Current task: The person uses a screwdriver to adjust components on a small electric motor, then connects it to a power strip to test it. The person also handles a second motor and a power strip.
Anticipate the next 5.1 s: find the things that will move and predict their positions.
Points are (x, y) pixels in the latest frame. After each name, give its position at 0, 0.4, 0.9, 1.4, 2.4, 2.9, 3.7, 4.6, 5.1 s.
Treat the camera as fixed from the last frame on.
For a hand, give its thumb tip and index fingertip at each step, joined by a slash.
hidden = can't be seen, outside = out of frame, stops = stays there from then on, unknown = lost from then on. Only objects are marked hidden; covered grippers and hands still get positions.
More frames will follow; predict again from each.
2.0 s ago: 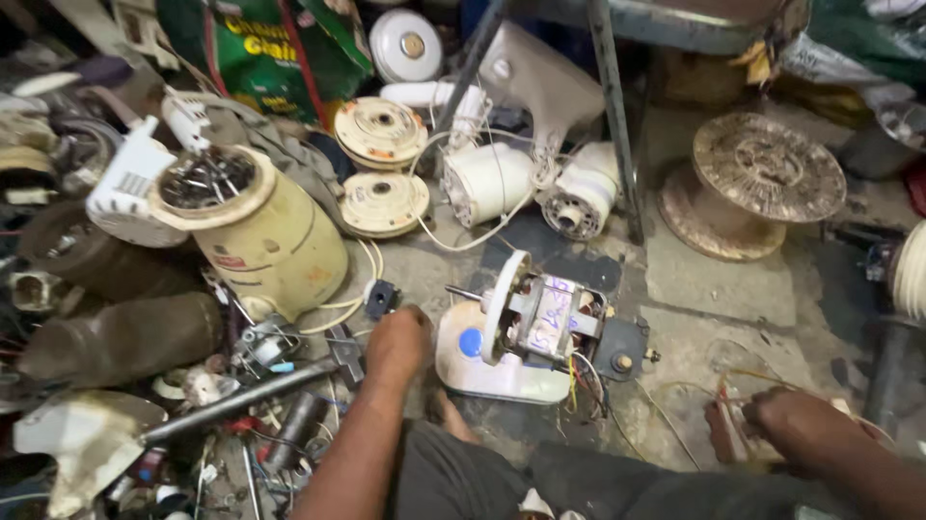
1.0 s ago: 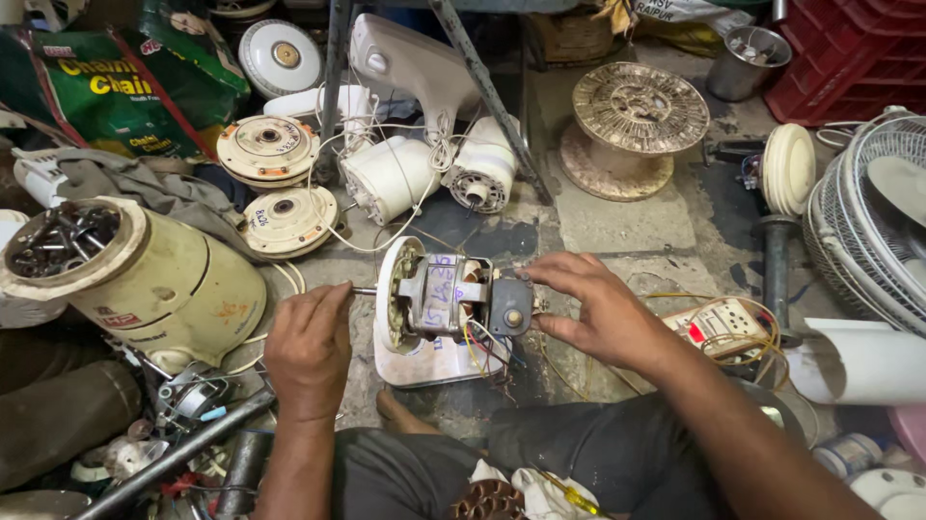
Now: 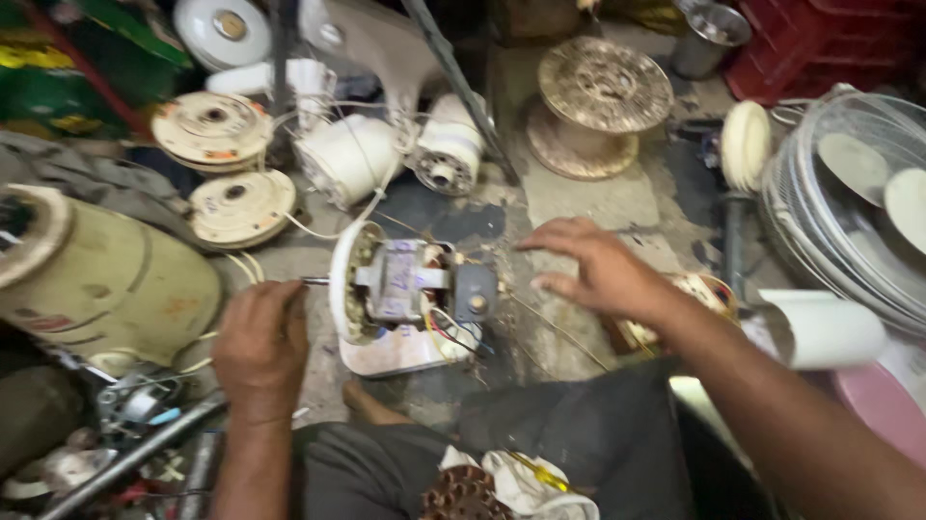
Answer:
table fan motor on white base: (405, 285) (401, 288) (408, 284) (416, 287) (243, 374) (234, 378) (241, 375) (272, 356) (287, 329)
two-pin plug with yellow test wire: hidden (633, 312) (631, 309) (649, 302) (627, 280) stops
left hand: (302, 293)/(293, 285) (306, 296)/(303, 283) (278, 300)/(273, 285) (367, 243)/(351, 233) (161, 292)/(171, 284) (161, 293)/(176, 287) (168, 292)/(184, 289) (194, 284)/(207, 295) (194, 285)/(209, 298)
right hand: (541, 288)/(524, 248) (662, 326)/(638, 308) (644, 318)/(631, 305) (663, 317)/(650, 291) (385, 393)/(368, 340) (328, 389)/(304, 346) (340, 359)/(320, 326) (342, 363)/(329, 345) (367, 344)/(356, 306)

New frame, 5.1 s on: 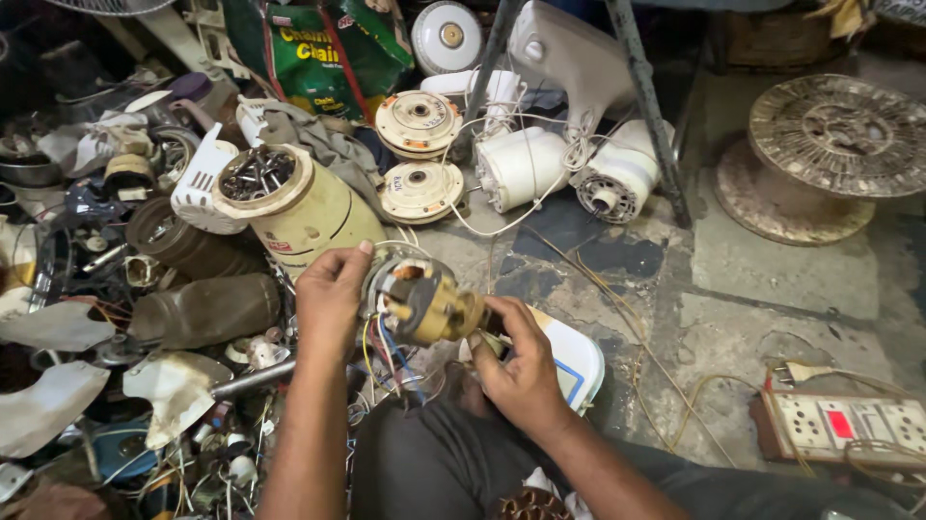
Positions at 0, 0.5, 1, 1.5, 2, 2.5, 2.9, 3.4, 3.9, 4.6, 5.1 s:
table fan motor on white base: (420, 303) (419, 295) (417, 294) (408, 294) (409, 302) (408, 311) (417, 300) (397, 298) stops
yellow-handled screwdriver: outside outside outside outside outside outside (555, 433) (495, 336) (457, 325) (455, 321) (465, 323)
white cloth rag: outside outside outside outside outside outside outside (531, 440) (627, 440) stops
left hand: (364, 247)/(372, 259) (362, 249)/(370, 262) (359, 250)/(365, 267) (351, 252)/(359, 268) (352, 257)/(356, 273) (359, 261)/(364, 273) (361, 253)/(367, 268) (342, 248)/(350, 263) stops
right hand: (479, 340)/(479, 304) (485, 311)/(476, 321) (477, 311)/(482, 307) (480, 307)/(464, 328) (473, 305)/(466, 316) (687, 345)/(686, 331) outside (531, 347)/(527, 347) (496, 344)/(482, 324) (496, 333)/(478, 325) (499, 326)/(483, 323)

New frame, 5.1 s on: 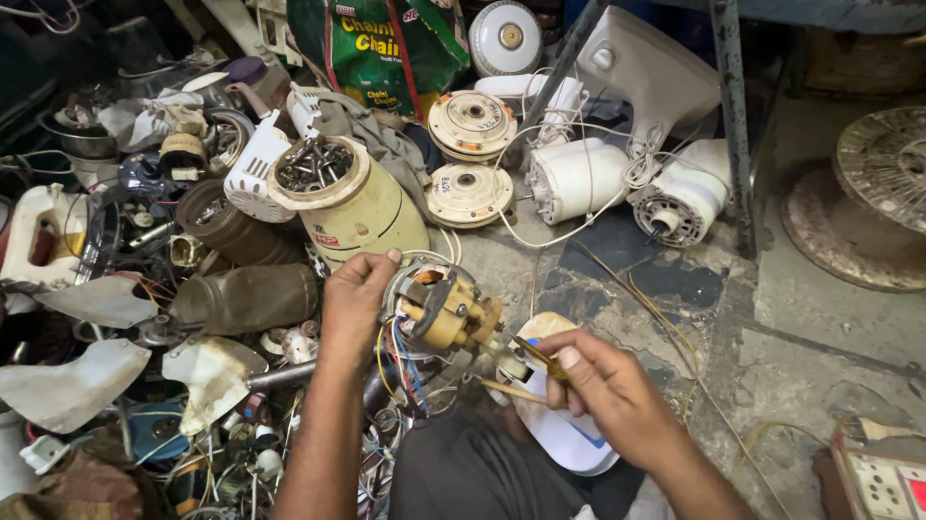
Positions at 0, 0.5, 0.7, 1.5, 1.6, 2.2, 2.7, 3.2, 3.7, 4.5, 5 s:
table fan motor on white base: (441, 309) (443, 311) (448, 312) (451, 312) (449, 312) (441, 319) (431, 324) (405, 326) (448, 312) (444, 303) (447, 304)
yellow-handled screwdriver: (541, 358) (559, 367) (548, 363) (540, 414) (548, 414) hidden hidden hidden hidden hidden hidden
left hand: (392, 253)/(398, 274) (396, 254)/(403, 273) (398, 254)/(405, 272) (398, 256)/(405, 272) (395, 255)/(403, 272) (390, 265)/(391, 275) (389, 264)/(393, 279) (366, 266)/(368, 272) (392, 262)/(404, 274) (384, 269)/(393, 280) (387, 270)/(397, 280)
right hand: (560, 357)/(540, 350) (537, 365)/(538, 352) (527, 364)/(532, 348) (524, 346)/(530, 332) (521, 360)/(516, 341) (485, 373)/(483, 358) (480, 396)/(476, 372) (477, 394)/(468, 386) (510, 326)/(510, 306) (492, 324)/(496, 308) (508, 313)/(512, 297)

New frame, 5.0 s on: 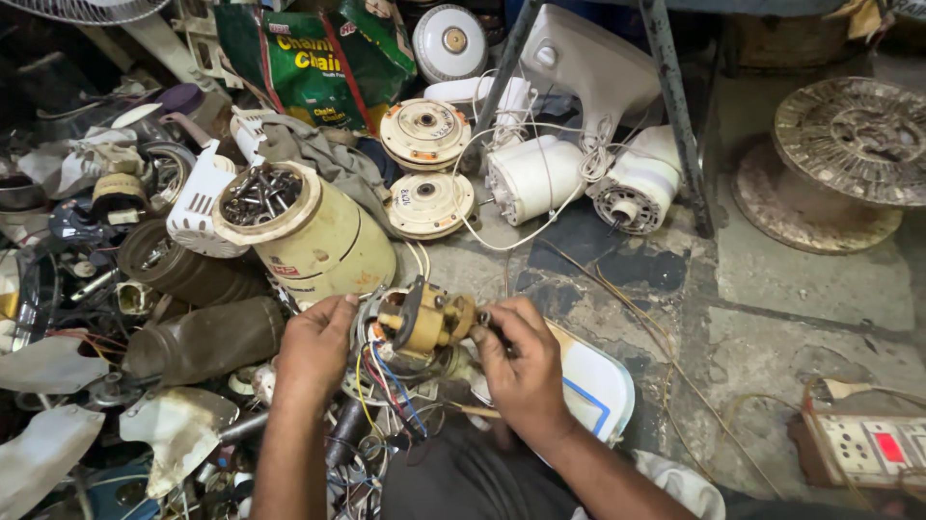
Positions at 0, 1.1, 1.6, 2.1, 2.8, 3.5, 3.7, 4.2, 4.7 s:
table fan motor on white base: (417, 326) (437, 315) (429, 315) (432, 329) (427, 345) (367, 339) (364, 348) (386, 349) (402, 349)
left hand: (353, 298)/(365, 306) (363, 312)/(358, 321) (354, 323)/(347, 328) (365, 313)/(370, 322) (369, 307)/(381, 318) (331, 299)/(350, 307) (330, 301)/(347, 309) (359, 287)/(370, 298) (379, 277)/(388, 290)
right hand: (477, 330)/(479, 312) (498, 319)/(499, 306) (490, 312)/(487, 301) (506, 316)/(504, 301) (491, 330)/(492, 323) (482, 409)/(488, 374) (476, 421)/(483, 379) (482, 410)/(491, 374) (494, 414)/(501, 377)

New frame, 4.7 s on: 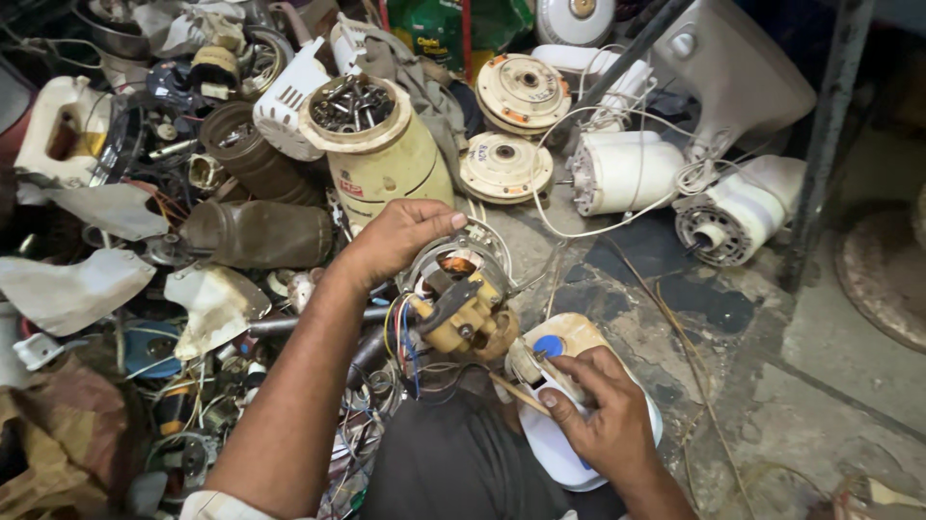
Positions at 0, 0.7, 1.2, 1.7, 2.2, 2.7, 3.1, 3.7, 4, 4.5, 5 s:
table fan motor on white base: (460, 300) (581, 354) (502, 362) (467, 366) (554, 380) (652, 348) (613, 323) stops
yellow-handled screwdriver: hidden hidden hidden hidden (739, 466) (738, 413) (790, 456) (846, 502) outside hidden hidden
left hand: (460, 221)/(462, 237) (683, 296)/(678, 277) (569, 303)/(565, 291) (491, 310)/(483, 297) (564, 308)/(578, 296) (629, 274)/(626, 253) (610, 406)/(586, 373) (419, 341)/(423, 340) (420, 347)/(418, 344) (487, 338)/(486, 325) outside
right hand: (540, 394)/(556, 360) (616, 452)/(652, 400) (571, 439)/(605, 390) (612, 443)/(619, 387) (744, 400)/(744, 381) (774, 326)/(772, 313) (702, 365)/(693, 339) (857, 413)/(838, 396) (802, 478)/(787, 471) (687, 507)/(685, 482) outside

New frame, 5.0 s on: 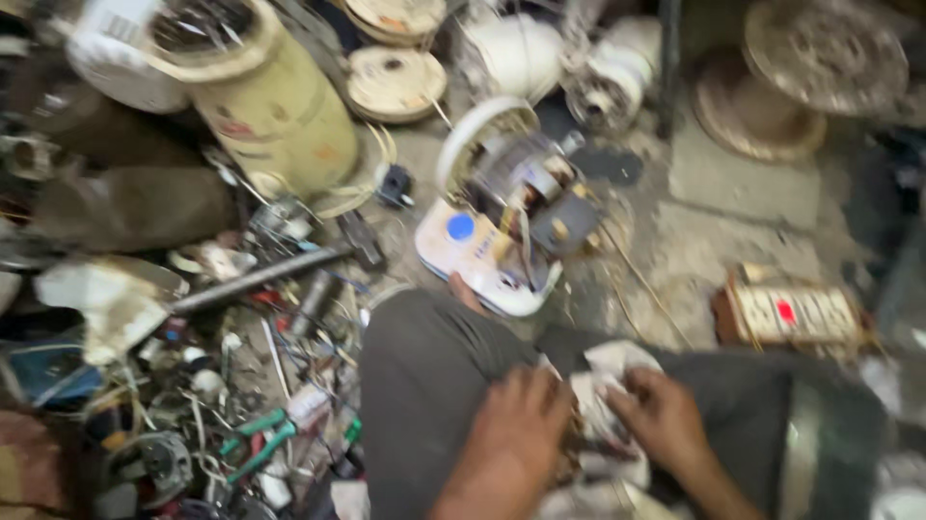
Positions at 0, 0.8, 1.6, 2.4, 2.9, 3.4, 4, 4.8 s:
round copper-wound motor stator: (564, 433) (545, 384) outside outside outside stops
white cloth rag: (611, 397) (655, 398) hidden hidden hidden hidden hidden hidden
left hand: (565, 459)/(566, 388) (536, 368)/(545, 342) (859, 379)/(911, 277) (758, 331)/(764, 278) (566, 343)/(564, 307) (502, 382)/(505, 360) (756, 461)/(749, 438) (761, 438)/(776, 414)
right hand: (606, 394)/(619, 393) (657, 385)/(645, 384) outside outside unknown

